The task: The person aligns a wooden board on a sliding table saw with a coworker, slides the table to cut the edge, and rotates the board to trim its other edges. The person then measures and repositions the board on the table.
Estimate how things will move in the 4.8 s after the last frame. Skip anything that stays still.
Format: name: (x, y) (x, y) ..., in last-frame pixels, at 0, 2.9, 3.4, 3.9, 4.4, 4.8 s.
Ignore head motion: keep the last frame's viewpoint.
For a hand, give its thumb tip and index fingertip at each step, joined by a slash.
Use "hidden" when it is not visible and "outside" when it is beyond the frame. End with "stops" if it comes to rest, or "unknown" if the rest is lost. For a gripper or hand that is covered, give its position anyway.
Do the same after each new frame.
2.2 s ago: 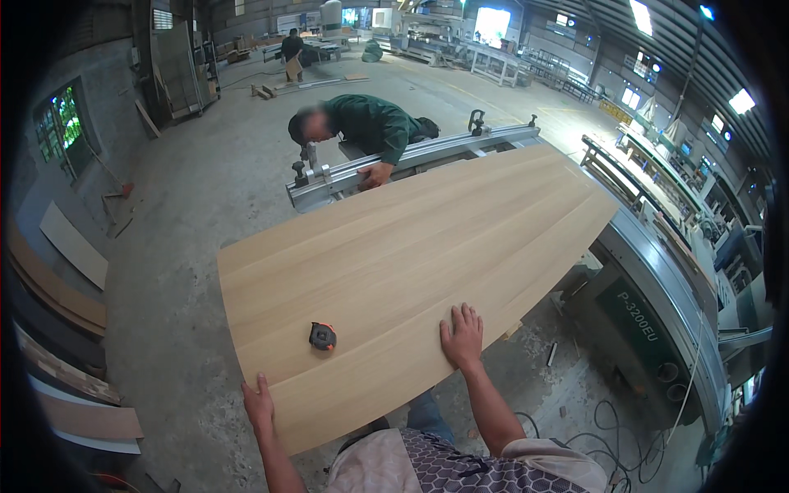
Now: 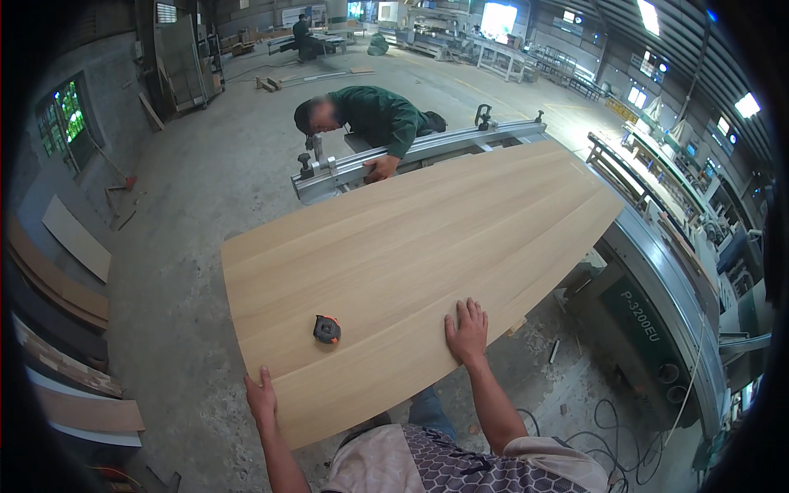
large light wooden board: (420, 265) (412, 273) (413, 274) (414, 274) (411, 274) (439, 259)

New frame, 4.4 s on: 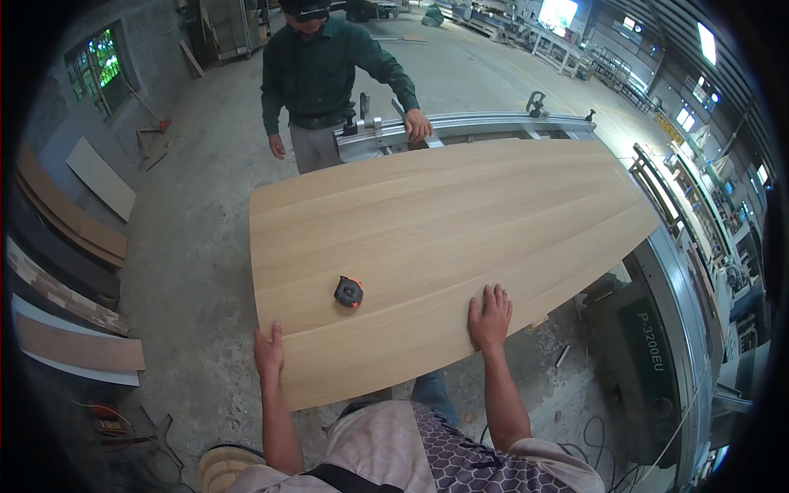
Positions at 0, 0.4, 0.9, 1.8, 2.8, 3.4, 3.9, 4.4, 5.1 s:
large light wooden board: (446, 249) (481, 240) (499, 234) (541, 252) (573, 236) (563, 228) (585, 224) (612, 219) (632, 206)
left hand: (277, 324)/(264, 328) (271, 319)/(264, 320) (265, 318)/(251, 319) (354, 311)/(336, 288) (429, 331)/(431, 304) (437, 317)/(423, 295) (513, 291)/(509, 274) (570, 283)/(573, 267) (616, 252)/(620, 239)
right hand: (476, 302)/(491, 286) (472, 300)/(486, 288) (468, 297)/(483, 284) (460, 305)/(477, 289) (455, 484)/(451, 484) (464, 470)/(463, 470) (504, 447)/(500, 450) (555, 395)/(549, 398) (598, 369)/(593, 373)

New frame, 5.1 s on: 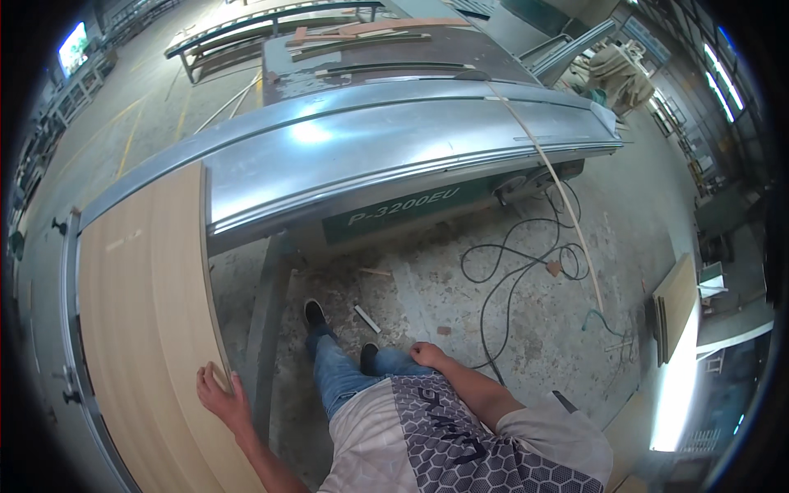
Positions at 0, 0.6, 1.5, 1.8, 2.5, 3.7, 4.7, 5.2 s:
large light wooden board: (145, 345) (143, 249) (160, 223) (151, 290) (151, 290) (186, 462) outside outside
left hand: (231, 377)/(208, 365) (206, 273)/(189, 254) (223, 241)/(206, 233) (355, 331)/(342, 315) (283, 483)/(285, 472) outside outside outside
right hand: (410, 351)/(411, 350) (362, 320)/(367, 322) (457, 314)/(454, 319) (466, 337)/(467, 341) (438, 344)/(440, 343) (222, 315)/(232, 298) (217, 285)/(234, 268) (215, 290)/(236, 278)

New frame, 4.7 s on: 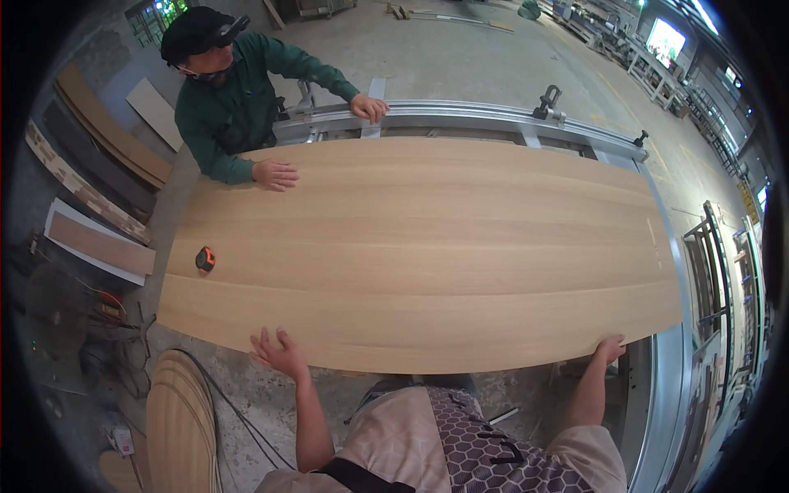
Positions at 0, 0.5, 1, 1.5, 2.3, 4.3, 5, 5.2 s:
large light wooden board: (419, 246) (418, 248) (468, 266) (392, 252) (370, 245) (508, 276) stops
left hand: (279, 333)/(260, 332) (283, 332)/(273, 329) (280, 326)/(264, 325) (280, 339)/(255, 351) (283, 338)/(267, 351) (284, 290)/(278, 296) (271, 282)/(279, 291) (261, 289)/(272, 301)
right hand: (624, 334)/(623, 344) (621, 331)/(615, 344) (619, 335)/(616, 346) (627, 314)/(625, 317) (590, 230)/(588, 233) (616, 331)/(603, 343) (491, 367)/(483, 360) (432, 395)/(426, 395)

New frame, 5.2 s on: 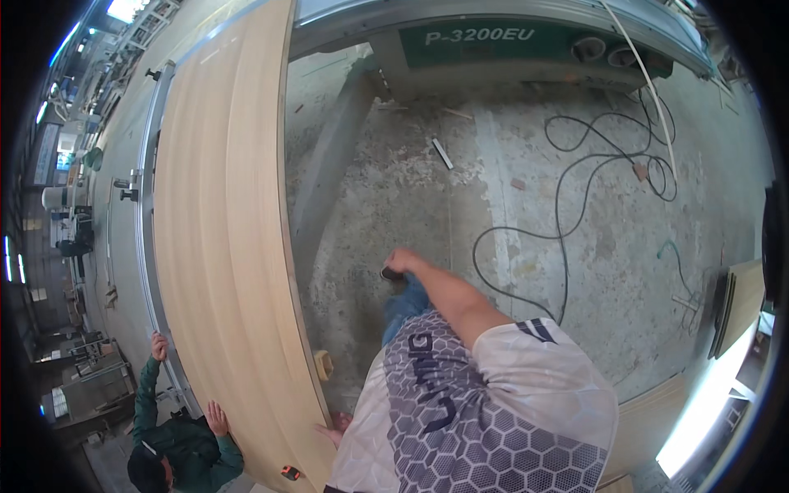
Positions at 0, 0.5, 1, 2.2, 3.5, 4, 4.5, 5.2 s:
large light wooden board: (222, 234) (229, 254) (228, 257) (230, 288) (241, 291) (239, 343) (240, 340) (235, 325)
left hand: (298, 430)/(316, 418) (314, 419)/(327, 403) (311, 414)/(316, 399) (317, 416)/(329, 403) (318, 414)/(330, 400) (321, 408)/(331, 397) (319, 411)/(331, 399) (319, 414)/(333, 404)
right hand: (391, 259)/(396, 263) (476, 269)/(483, 270) (451, 270)/(455, 264) (468, 269)/(472, 263) (468, 272)/(473, 266) (470, 267)/(474, 264) (467, 265)/(470, 261) (467, 262)/(471, 257)

